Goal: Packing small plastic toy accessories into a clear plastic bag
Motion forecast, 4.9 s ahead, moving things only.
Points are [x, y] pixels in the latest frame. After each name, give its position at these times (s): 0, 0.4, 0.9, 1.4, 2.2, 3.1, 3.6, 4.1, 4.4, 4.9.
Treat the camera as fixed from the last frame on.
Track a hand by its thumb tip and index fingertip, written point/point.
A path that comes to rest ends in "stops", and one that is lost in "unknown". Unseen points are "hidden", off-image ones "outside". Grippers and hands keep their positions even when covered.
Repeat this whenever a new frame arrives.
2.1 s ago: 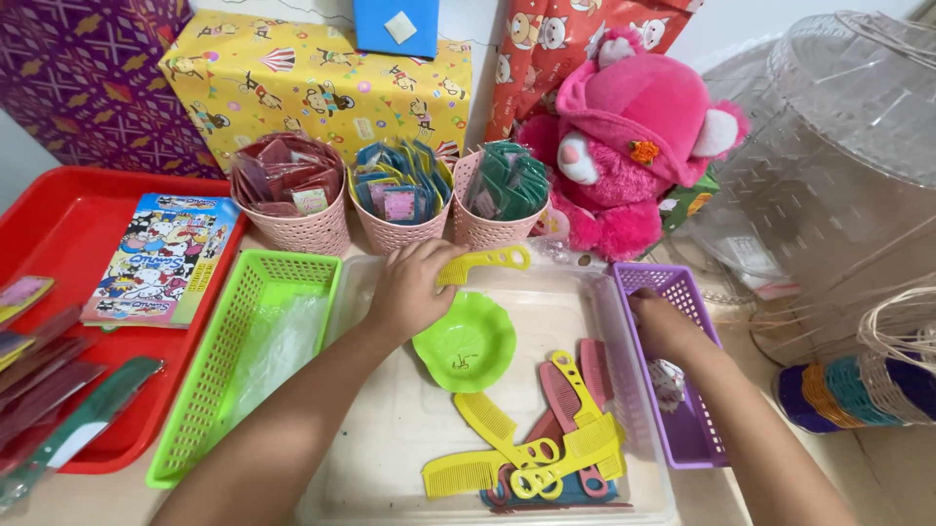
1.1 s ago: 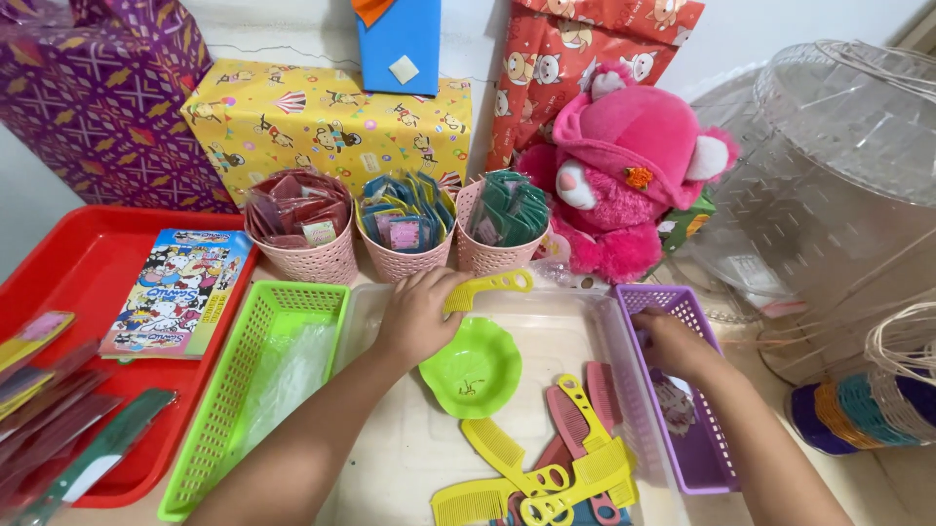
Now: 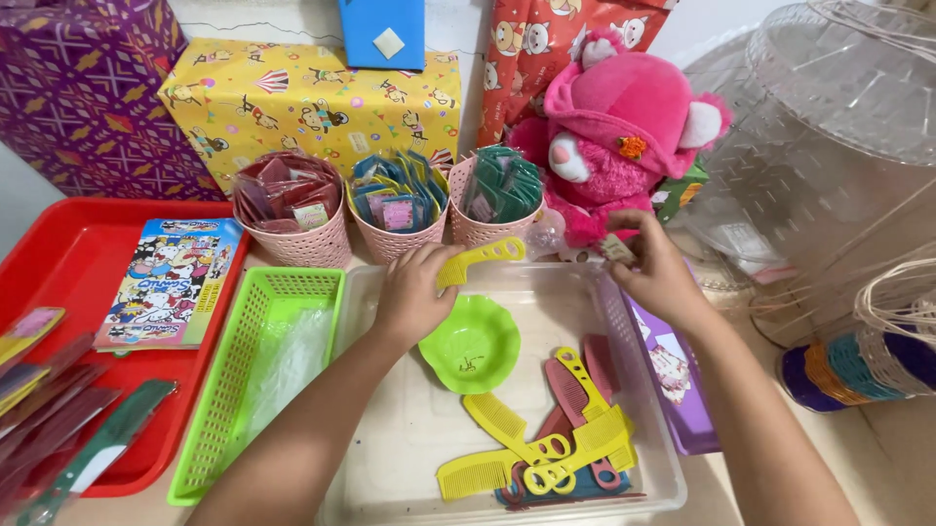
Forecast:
small white printed card: [617, 250] [572, 226] [581, 220] [564, 228] [521, 248] [497, 257] [487, 260] [492, 270] [492, 269] [476, 274]
left hand: [452, 291]/[462, 248] [441, 280]/[448, 239] [440, 283]/[451, 245] [441, 285]/[452, 247] [440, 287]/[453, 248] [446, 290]/[458, 248] [451, 294]/[464, 249] [471, 302]/[477, 253] [468, 301]/[473, 250] [464, 298]/[472, 256]
right hand: [611, 272]/[608, 221] [569, 231]/[564, 219] [580, 226]/[603, 201] [578, 225]/[596, 218] [554, 247]/[553, 219] [536, 258]/[536, 220] [526, 266]/[523, 232] [525, 265]/[529, 237] [528, 264]/[533, 239] [531, 260]/[570, 206]

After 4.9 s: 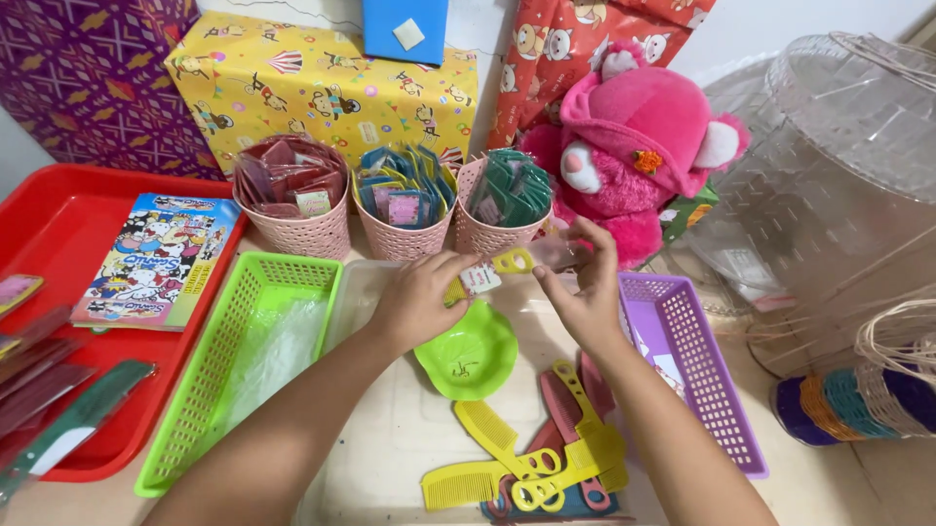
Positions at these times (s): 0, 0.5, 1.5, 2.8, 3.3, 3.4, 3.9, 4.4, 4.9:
yellow plastic comb: [477, 275] [476, 275] [493, 286] stops
clear plastic sleeve bag: [499, 266] [498, 266] [515, 281] [517, 283] [518, 288] [518, 287] [523, 281] [519, 281] [513, 279]
left hand: [465, 301]/[477, 259] [469, 305]/[478, 258] [470, 313]/[480, 265] [483, 314]/[483, 271] [484, 316]/[485, 272] [486, 314]/[486, 272] [488, 323]/[493, 268] [481, 312]/[495, 273] [476, 320]/[494, 273]
right hand: [538, 268]/[583, 216] [538, 268]/[576, 213] [509, 299]/[529, 264] [510, 304]/[513, 268] [513, 299]/[516, 276] [513, 299]/[516, 278] [510, 296]/[517, 272] [512, 297]/[519, 256] [529, 277]/[528, 251]

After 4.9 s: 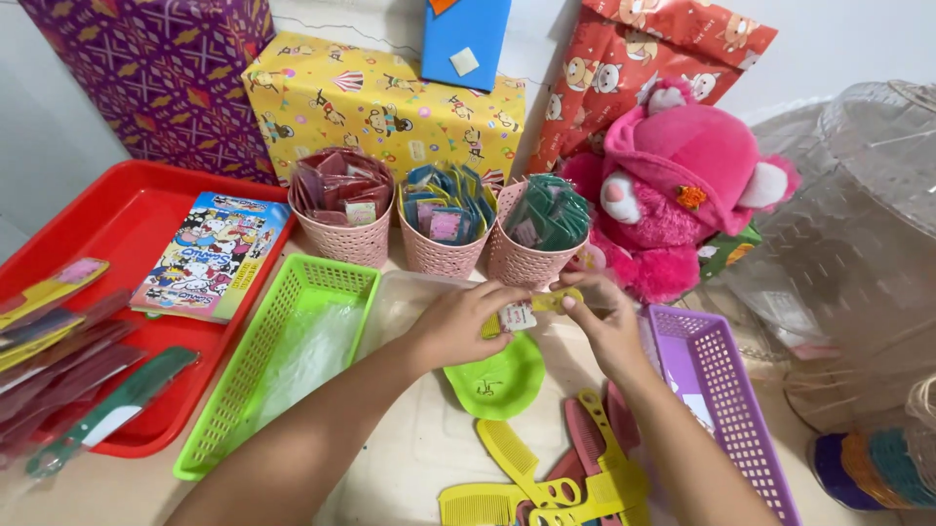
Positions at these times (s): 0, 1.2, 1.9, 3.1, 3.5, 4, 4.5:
yellow plastic comb: [528, 308] [531, 313] [527, 306] [534, 296] [535, 292] [542, 300] [545, 280]
clear plastic sleeve bag: [547, 302] [551, 308] [547, 300] [556, 290] [558, 286] [561, 288] [565, 266]
left hand: [507, 339]/[529, 295] [517, 339]/[530, 300] [512, 332]/[530, 295] [505, 327]/[514, 285] [504, 326]/[513, 278] [513, 327]/[514, 304] [516, 321]/[514, 292]
right hand: [562, 301]/[563, 276] [544, 316]/[553, 286] [574, 294]/[570, 274] [571, 290]/[570, 268] [603, 276]/[595, 264] [592, 281]/[600, 258] [549, 309]/[554, 290]

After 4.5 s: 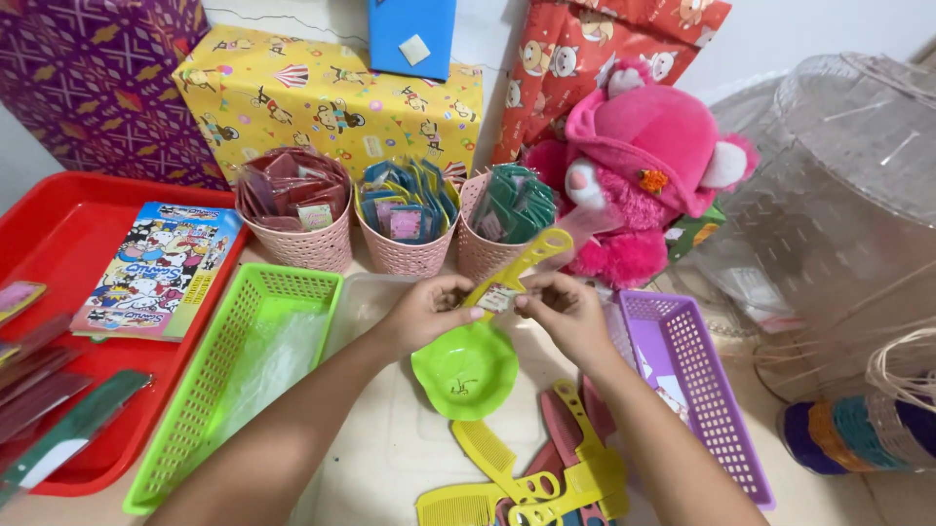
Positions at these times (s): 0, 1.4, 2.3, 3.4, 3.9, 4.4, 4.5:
yellow plastic comb: [512, 273] [487, 308] [472, 372] [477, 380] stops
clear plastic sleeve bag: [531, 257] [498, 286] [477, 349] [482, 362] stops
small white printed card: [496, 300] [476, 332] [465, 426] stops
left hand: [485, 317]/[482, 287] [485, 306]/[480, 274] [476, 287]/[476, 288] [486, 320]/[485, 296] [497, 323]/[494, 311] [489, 309]/[491, 300] [490, 313]/[491, 296]
right hand: [517, 303]/[522, 283] [500, 317]/[503, 309] [485, 353]/[483, 323] [509, 322]/[497, 310] stops

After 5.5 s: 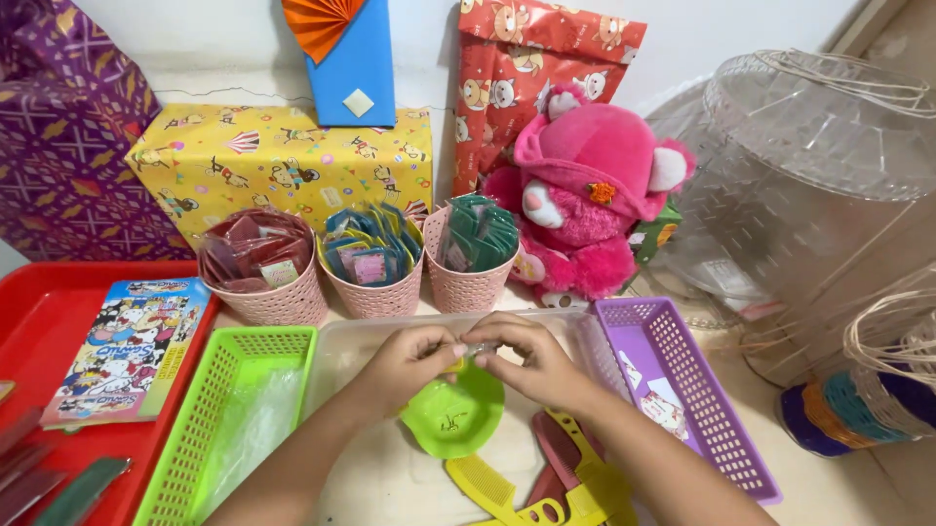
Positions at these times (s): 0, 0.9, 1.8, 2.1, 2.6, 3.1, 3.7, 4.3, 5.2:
yellow plastic comb: [446, 371] [409, 398] [395, 380] [385, 381] [376, 388] [411, 383] [417, 390] [401, 392] [401, 397]
clear plastic sleeve bag: [459, 358] [429, 380] [436, 364] [428, 371] [399, 384] [435, 362] [446, 374] [405, 384] [407, 390]
small white printed card: hidden hidden [335, 396] [331, 391] [336, 400] hidden hidden [368, 430] [371, 434]
left hand: [465, 350]/[465, 359] [468, 368]/[462, 347] [467, 367]/[459, 350] [464, 378]/[459, 374] [469, 376]/[473, 380] [461, 365]/[474, 361] [461, 372]/[479, 368] [448, 345]/[462, 323] [452, 353]/[467, 328]
right hand: [474, 357]/[464, 338] [479, 353]/[472, 343] [475, 357]/[469, 351] [481, 357]/[491, 364] [479, 351]/[487, 376] [478, 344]/[467, 343] [488, 345]/[478, 345] [471, 391]/[461, 383] [461, 400]/[458, 389]

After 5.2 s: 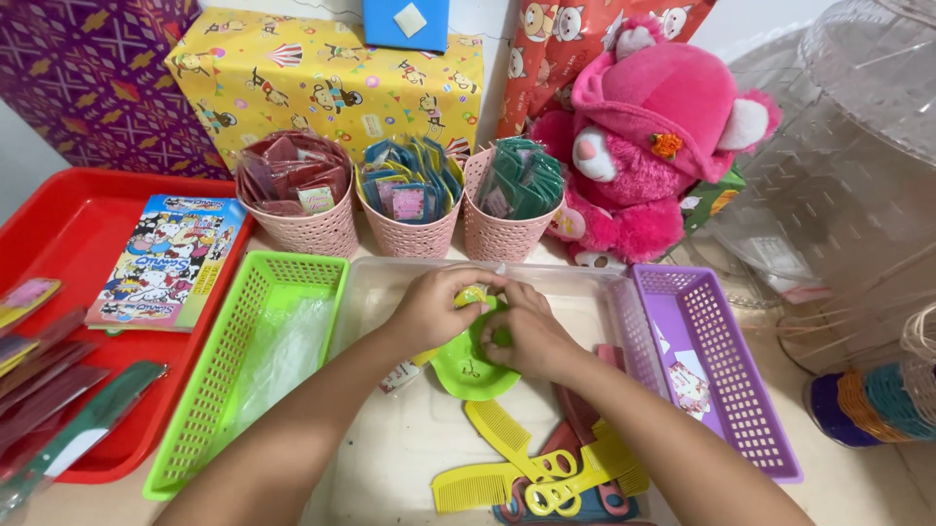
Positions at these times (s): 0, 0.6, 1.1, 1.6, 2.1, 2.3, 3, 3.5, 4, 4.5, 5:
yellow plastic comb: [431, 343] [441, 354] [445, 355] stops
clear plastic sleeve bag: [437, 338] [446, 348] stops
small white printed card: [399, 376] [410, 392] [418, 394] stops
left hand: [485, 306]/[503, 282] [497, 317]/[515, 292] [502, 317]/[518, 284] [503, 314]/[516, 287] [505, 314]/[523, 283] stops
right hand: [487, 354]/[485, 343] [507, 305]/[503, 297] [498, 299]/[495, 299] [505, 295]/[507, 288] [497, 296]/[503, 287] [505, 292]/[504, 282] stops

